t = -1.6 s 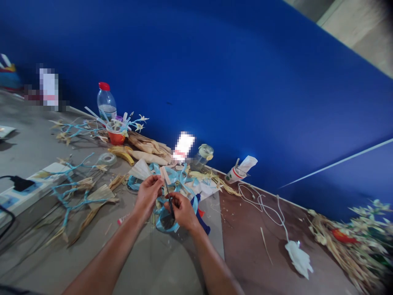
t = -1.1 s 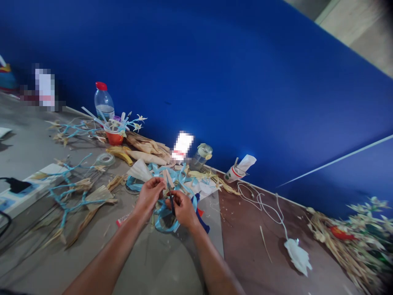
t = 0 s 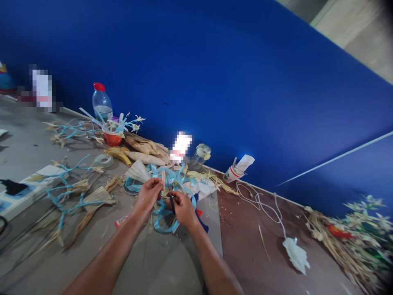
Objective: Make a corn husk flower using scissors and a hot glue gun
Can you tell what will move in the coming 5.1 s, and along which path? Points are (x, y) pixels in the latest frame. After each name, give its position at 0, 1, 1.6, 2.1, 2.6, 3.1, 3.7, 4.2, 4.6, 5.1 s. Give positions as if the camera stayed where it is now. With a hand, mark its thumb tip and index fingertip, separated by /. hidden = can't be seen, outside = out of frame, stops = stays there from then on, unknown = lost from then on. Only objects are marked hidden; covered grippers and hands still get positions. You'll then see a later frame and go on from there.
black-handled scissors: (171, 198) (172, 196) (172, 196) (173, 195) (178, 193) (191, 186) stops
small pale corn husk piece: (164, 179) (169, 181) (168, 181) (167, 180) (167, 183) (179, 189) (179, 189) (179, 189) (170, 188) (179, 190)
left hand: (166, 182)/(163, 185) (169, 183)/(166, 187) (169, 183)/(167, 187) (168, 182)/(163, 184) (165, 180)/(161, 184) (176, 189)/(170, 193) (174, 186)/(169, 190) (177, 189)/(172, 193) (170, 181)/(165, 189) (177, 189)/(173, 190)
right hand: (168, 199)/(166, 197) (169, 199)/(166, 193) (170, 198)/(167, 193) (170, 196)/(169, 193) (172, 194)/(173, 190) (184, 188)/(189, 181) (189, 186)/(195, 180) (186, 187)/(193, 181) (189, 186)/(195, 181) (186, 188)/(192, 182)

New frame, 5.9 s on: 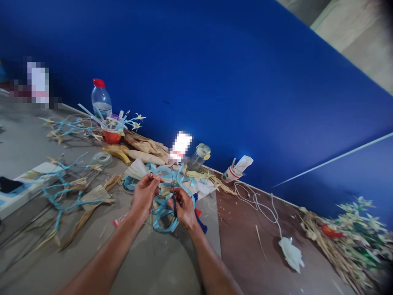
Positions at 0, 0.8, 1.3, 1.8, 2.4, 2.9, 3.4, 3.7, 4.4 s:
black-handled scissors: (174, 196) (173, 196) (172, 199) (170, 200) (180, 191) (192, 186) (185, 188) (180, 192) (168, 198)
small pale corn husk piece: (162, 179) (162, 180) (160, 178) (158, 176) (164, 181) (181, 192) (178, 192) (166, 185) (165, 186)
left hand: (161, 176)/(159, 180) (162, 177)/(160, 181) (160, 176)/(159, 175) (159, 175)/(158, 171) (165, 178)/(159, 180) (183, 193)/(175, 195) (182, 196)/(174, 199) (167, 181)/(163, 185) (167, 183)/(162, 184)
right hand: (168, 201)/(171, 193) (167, 200)/(169, 196) (166, 204)/(166, 197) (168, 206)/(165, 199) (174, 193)/(176, 187) (186, 187)/(191, 181) (179, 190)/(183, 183) (173, 195)/(175, 187) (164, 203)/(166, 192)

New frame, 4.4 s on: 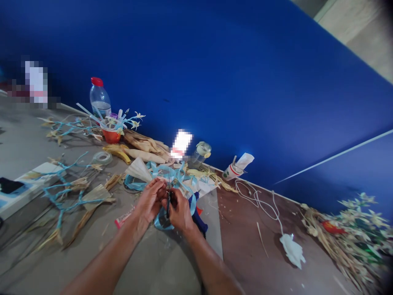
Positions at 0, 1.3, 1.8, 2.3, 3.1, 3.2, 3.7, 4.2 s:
black-handled scissors: (168, 197) (168, 202) (168, 208) (168, 215) (171, 202) (174, 196) stops
small pale corn husk piece: (165, 185) (168, 182) (172, 185) (173, 185) (171, 185) (170, 184) (166, 181) (167, 185)
left hand: (168, 181)/(162, 183) (171, 183)/(169, 183) (175, 185)/(174, 184) (177, 189)/(177, 187) (173, 188)/(172, 186) (173, 186)/(171, 185) (168, 184)/(167, 183) (167, 187)/(168, 186)

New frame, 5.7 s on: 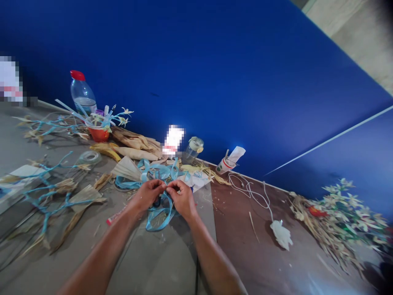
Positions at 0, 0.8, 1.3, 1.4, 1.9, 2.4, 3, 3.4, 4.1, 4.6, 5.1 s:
small pale corn husk piece: (166, 186) (167, 188) (148, 174) (146, 171) (145, 172) (124, 164) (128, 163) (134, 166) (140, 169) (165, 186) (166, 188)
thin corn husk strip: hidden hidden hidden hidden hidden hidden (138, 218) (136, 223) (160, 192) (167, 187) (167, 189)
left hand: (170, 184)/(164, 190) (171, 184)/(165, 191) (149, 168)/(145, 184) (146, 167)/(145, 181) (147, 174)/(146, 173) (119, 164)/(118, 165) (125, 166)/(126, 166) (134, 168)/(135, 167) (141, 171)/(143, 171) (169, 186)/(165, 188) (169, 186)/(162, 191)
right hand: (168, 188)/(167, 189) (171, 183)/(171, 195) (155, 199)/(152, 196) (146, 211)/(142, 207) (136, 228)/(133, 218) (131, 232)/(126, 223) (141, 219)/(138, 218) (140, 224)/(140, 223) (161, 193)/(161, 195) (166, 187)/(169, 182) (168, 187)/(169, 189)

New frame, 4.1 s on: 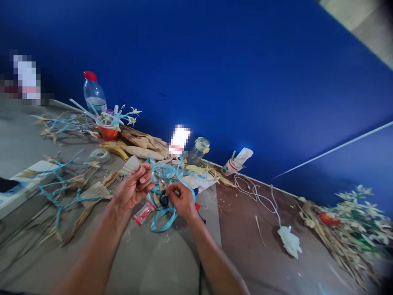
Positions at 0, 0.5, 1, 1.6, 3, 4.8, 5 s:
small pale corn husk piece: (147, 167) (171, 185) (172, 187) (171, 186) (175, 188) stops
thin corn husk strip: (166, 191) (173, 187) (174, 188) (172, 187) (176, 189) stops
left hand: (149, 170)/(150, 169) (176, 185)/(171, 187) (175, 186)/(168, 190) (174, 186)/(168, 190) (179, 194)/(176, 189) (177, 188)/(175, 192) (176, 186)/(174, 190)
right hand: (167, 192)/(167, 194) (172, 186)/(175, 182) (174, 186)/(175, 188) (178, 182)/(179, 188) (175, 186)/(178, 192) (180, 181)/(183, 192) unknown

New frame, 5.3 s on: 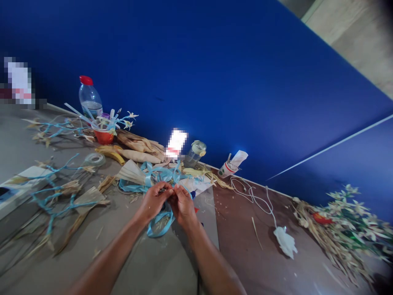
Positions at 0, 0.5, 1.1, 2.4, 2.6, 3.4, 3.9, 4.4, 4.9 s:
small pale corn husk piece: (172, 189) (174, 191) (175, 190) (169, 188) (169, 187) (167, 188) (167, 187) (164, 182) (168, 187)
thin corn husk strip: (173, 191) (174, 192) (178, 200) (174, 203) (174, 202) (173, 199) (172, 199) (167, 193) (170, 198)
left hand: (173, 190)/(172, 193) (177, 191)/(172, 192) (175, 188)/(169, 186) (176, 191)/(170, 185) (173, 189)/(169, 183) (169, 185)/(165, 182) (167, 184)/(164, 182) (168, 183)/(163, 178) (171, 187)/(168, 182)
right hand: (175, 185)/(177, 195) (175, 187)/(179, 196) (185, 182)/(183, 189) (169, 188)/(172, 192) (168, 185)/(172, 190) (176, 161)/(176, 151) (178, 161)/(178, 149) (167, 178)/(166, 183) (168, 186)/(169, 189)

